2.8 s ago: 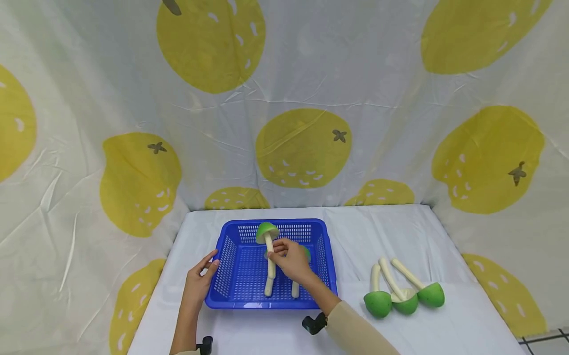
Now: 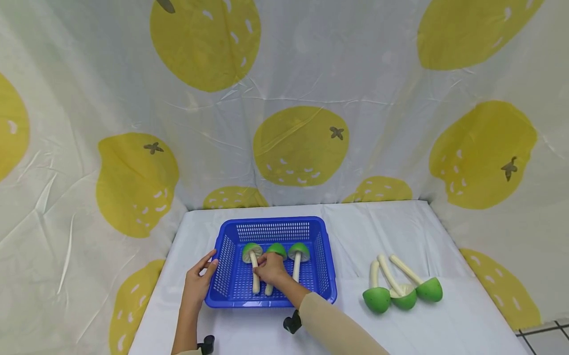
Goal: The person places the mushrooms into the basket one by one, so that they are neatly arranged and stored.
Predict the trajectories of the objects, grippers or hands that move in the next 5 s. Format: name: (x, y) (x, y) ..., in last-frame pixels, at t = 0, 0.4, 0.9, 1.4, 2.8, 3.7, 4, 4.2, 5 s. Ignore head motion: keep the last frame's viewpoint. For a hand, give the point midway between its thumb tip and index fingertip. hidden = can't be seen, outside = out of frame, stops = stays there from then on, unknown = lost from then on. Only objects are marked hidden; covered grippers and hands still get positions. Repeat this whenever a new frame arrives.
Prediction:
right hand: (260, 268) (262, 269) (266, 268) (276, 258) (320, 243) (368, 246) (376, 252) (379, 259) (385, 271)

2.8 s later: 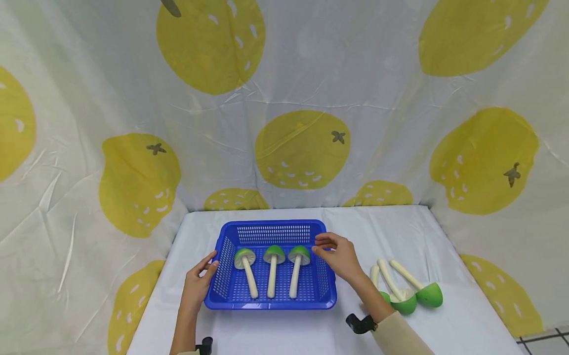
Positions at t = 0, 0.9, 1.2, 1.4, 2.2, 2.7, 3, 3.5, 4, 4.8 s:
green-capped toy mushroom: (376, 289) (376, 289) (376, 289) (376, 289) (376, 289) (371, 291) (368, 288) (368, 289) (367, 276) (355, 260)
right hand: (320, 245) (369, 250) (376, 256) (379, 262) (385, 275) (379, 277) (376, 277) (376, 273) (376, 258) (361, 242)

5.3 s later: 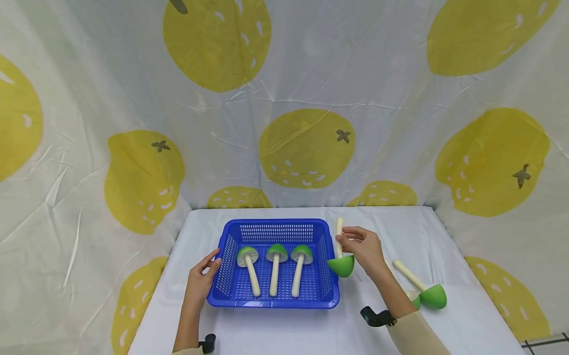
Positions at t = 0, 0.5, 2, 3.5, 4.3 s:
green-capped toy mushroom: (340, 252) (316, 251) (269, 262) (261, 272) (263, 273)
right hand: (346, 234) (320, 233) (272, 245) (265, 259) (269, 261)

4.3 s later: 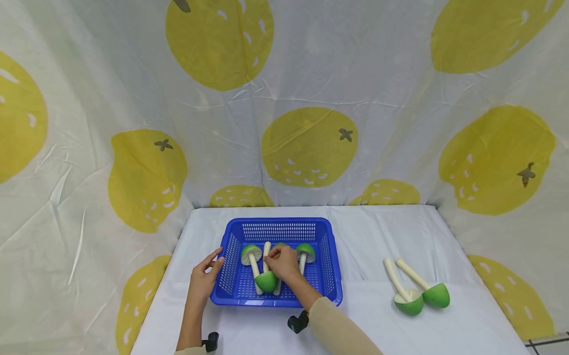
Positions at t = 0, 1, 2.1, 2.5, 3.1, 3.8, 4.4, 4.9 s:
right hand: (272, 260) (276, 255) (327, 241) (351, 238) (383, 250) (396, 268) (400, 278) (395, 275)

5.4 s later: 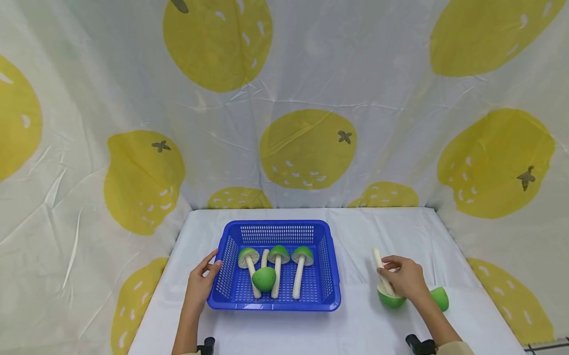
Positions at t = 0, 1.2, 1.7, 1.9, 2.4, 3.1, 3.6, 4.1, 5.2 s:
green-capped toy mushroom: (387, 283) (364, 261) (349, 252) (342, 251) (326, 252) (307, 258) (300, 264) (294, 270) (292, 279)
right hand: (388, 267) (367, 244) (352, 236) (345, 235) (329, 236) (310, 242) (302, 248) (296, 255) (297, 264)

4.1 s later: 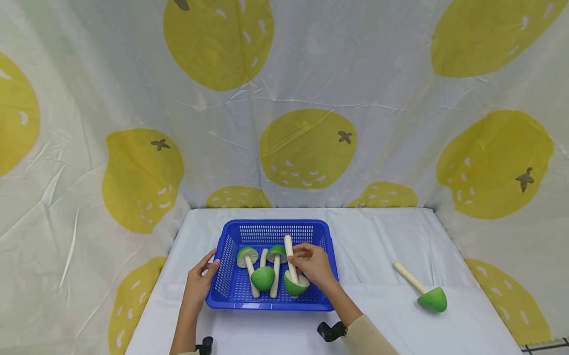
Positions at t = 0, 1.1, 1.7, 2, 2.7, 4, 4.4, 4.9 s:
right hand: (295, 255) (296, 264) (296, 264) (298, 265) (302, 262) (341, 244) (359, 246) (386, 248)

